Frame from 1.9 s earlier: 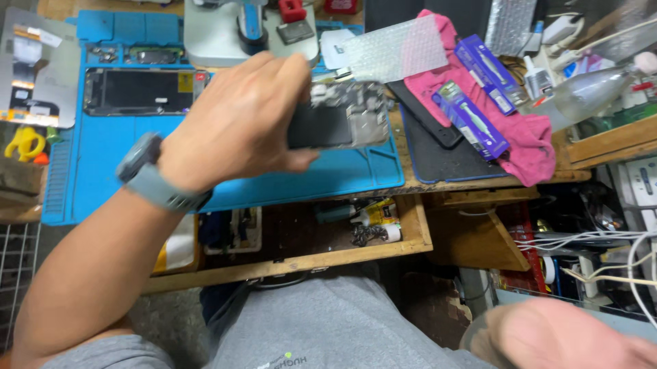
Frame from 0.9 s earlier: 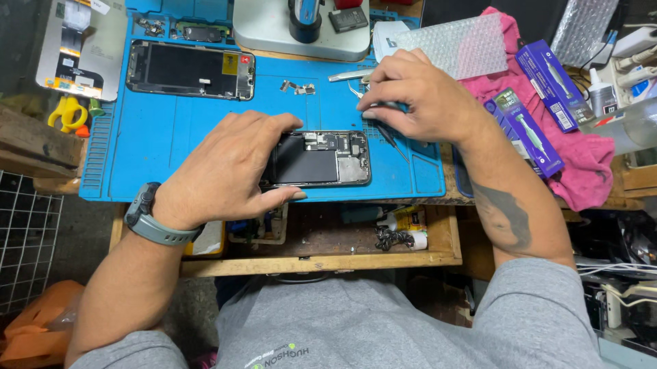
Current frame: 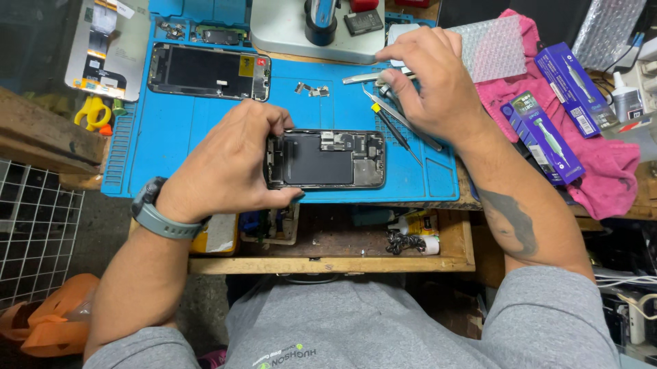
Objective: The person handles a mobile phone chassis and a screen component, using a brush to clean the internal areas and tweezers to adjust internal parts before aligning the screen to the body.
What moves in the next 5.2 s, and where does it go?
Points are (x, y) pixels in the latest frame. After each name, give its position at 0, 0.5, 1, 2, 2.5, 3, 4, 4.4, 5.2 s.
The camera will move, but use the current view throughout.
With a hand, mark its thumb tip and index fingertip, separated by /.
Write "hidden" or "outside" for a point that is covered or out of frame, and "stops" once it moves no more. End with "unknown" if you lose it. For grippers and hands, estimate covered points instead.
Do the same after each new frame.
opened phone chassis with white back: (326, 160) (318, 162) (313, 161) (316, 159) (308, 163) (304, 161) (302, 161) stops
curved metal tweezers: (398, 118) (398, 118) (398, 118) (386, 105) (380, 96) (372, 103) (360, 128) (355, 128) (367, 108)
right hand: (386, 80)/(384, 66) (410, 64)/(419, 69) (389, 131)/(409, 122) (395, 116)/(397, 105) (387, 106)/(395, 93) (376, 107)/(363, 93) (372, 131)/(362, 122) (365, 132)/(355, 122) (373, 113)/(373, 102)

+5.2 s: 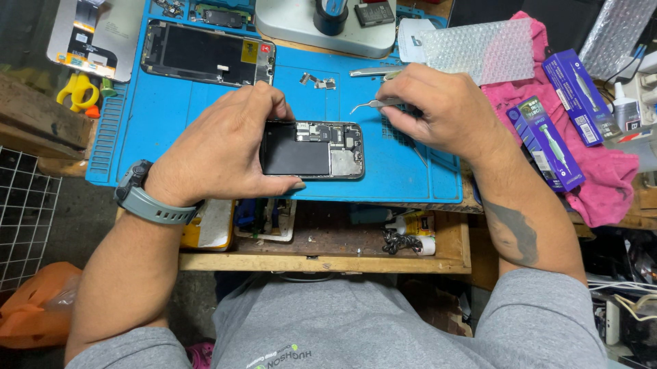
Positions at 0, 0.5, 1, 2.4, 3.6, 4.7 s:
curved metal tweezers: (380, 104) (386, 99) (373, 110) (363, 111) (389, 71) (343, 114)
right hand: (382, 109)/(384, 98) (393, 107)/(396, 94) (380, 121)/(388, 113) (364, 123)/(376, 116) (395, 77)/(400, 71) (354, 125)/(355, 113)

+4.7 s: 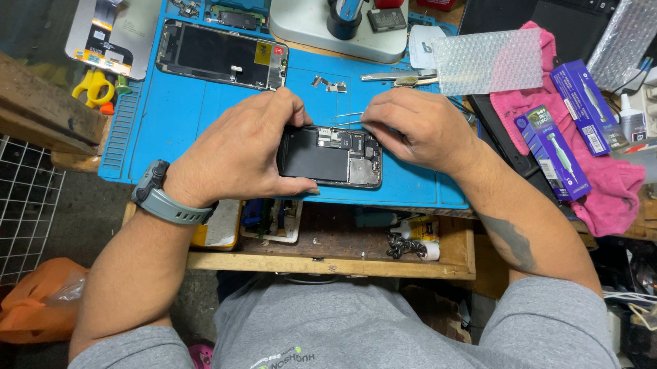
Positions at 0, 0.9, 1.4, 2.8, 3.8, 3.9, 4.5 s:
left hand: (311, 188)/(297, 118) (312, 189)/(296, 121) (313, 190)/(296, 121) (280, 96)/(264, 90) (316, 187)/(310, 109) (315, 188)/(310, 108) (320, 192)/(313, 127)
right hand: (367, 129)/(368, 117) (366, 129)/(368, 118) (365, 130)/(365, 119) (368, 124)/(367, 113) (436, 78)/(444, 69) (430, 82)/(437, 75) (431, 76)/(432, 73)

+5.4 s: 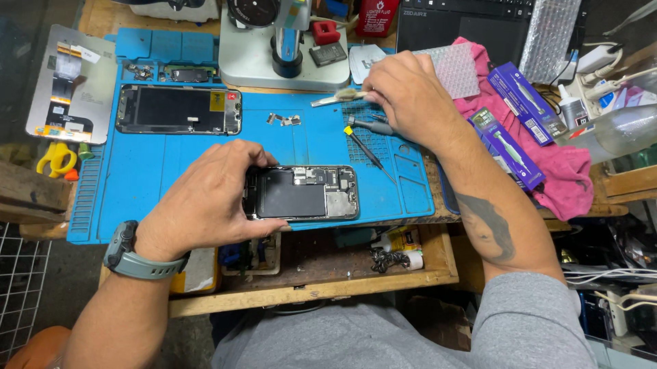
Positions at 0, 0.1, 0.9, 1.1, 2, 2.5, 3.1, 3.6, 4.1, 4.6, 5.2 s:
opened phone chassis with white back: (302, 194) (301, 195) (299, 195) (299, 196) (294, 197) (296, 197) (295, 173) (306, 161) (306, 157) (310, 160) (299, 150)
cream-handled toothbrush: (360, 94) (358, 95) (316, 159) (384, 117) (350, 133) (347, 119) (380, 120) stops
left hand: (283, 228)/(265, 158) (283, 228)/(263, 159) (280, 228)/(250, 159) (278, 226)/(251, 160) (268, 222)/(249, 158) (265, 227)/(249, 159) (283, 210)/(231, 157) (286, 203)/(239, 166) (272, 190)/(257, 139) (287, 207)/(250, 120) (259, 180)/(235, 102)
right hand: (365, 98)/(366, 90) (363, 95)/(363, 86) (342, 156)/(320, 150) (399, 117)/(386, 109) (364, 132)/(358, 111) (360, 125)/(358, 99) (341, 223)/(304, 128) (335, 174)/(325, 122) (336, 166)/(327, 119) (338, 187)/(322, 118) (366, 118)/(306, 119)

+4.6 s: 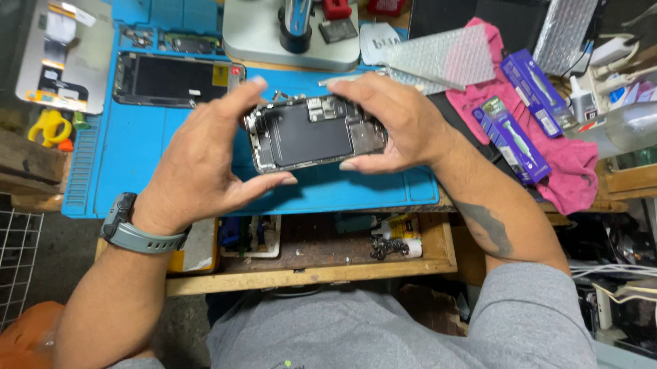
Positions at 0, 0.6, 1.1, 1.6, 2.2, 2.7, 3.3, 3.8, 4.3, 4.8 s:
opened phone chassis with white back: (316, 132) (306, 120) (292, 118) (279, 121) (279, 124) (285, 107) (284, 133) (304, 153) (300, 163) (296, 160)
left hand: (291, 180)/(256, 81) (261, 150)/(238, 61) (273, 170)/(252, 94) (242, 149)/(233, 98) (235, 126)/(241, 112) (253, 145)/(245, 86) (264, 157)/(262, 116) (294, 193)/(289, 122) (292, 190)/(288, 129) (214, 125)/(214, 102)
right hand: (344, 163)/(333, 85) (382, 86)/(314, 86) (342, 126)/(320, 94) (353, 159)/(312, 110) (367, 153)/(332, 144) (349, 143)/(344, 60) (351, 110)/(351, 90) (376, 72)/(387, 1) (363, 111)/(355, 62) (374, 79)/(370, 54)

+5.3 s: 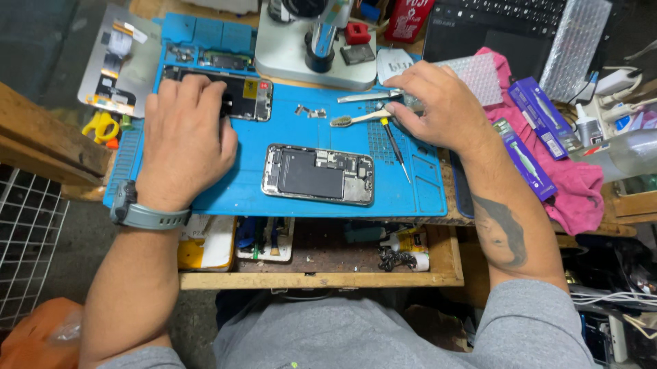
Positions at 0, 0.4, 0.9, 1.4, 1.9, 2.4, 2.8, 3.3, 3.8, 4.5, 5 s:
left hand: (226, 122)/(222, 86) (245, 133)/(253, 103) (258, 137)/(249, 118) (259, 138)/(248, 117) (261, 138)/(249, 117) (251, 133)/(245, 115) (230, 131)/(223, 85) (244, 129)/(230, 81) (231, 118)/(222, 60) (231, 122)/(218, 63) (233, 121)/(215, 55)
right hand: (389, 109)/(389, 86) (388, 111)/(387, 86) (392, 108)/(392, 84) (448, 75)/(434, 58) (440, 80)/(429, 65) (437, 83)/(425, 68) (433, 84)/(424, 68) (423, 86)/(422, 69) (414, 88)/(420, 69) (410, 90)/(414, 65) (409, 91)/(415, 64)

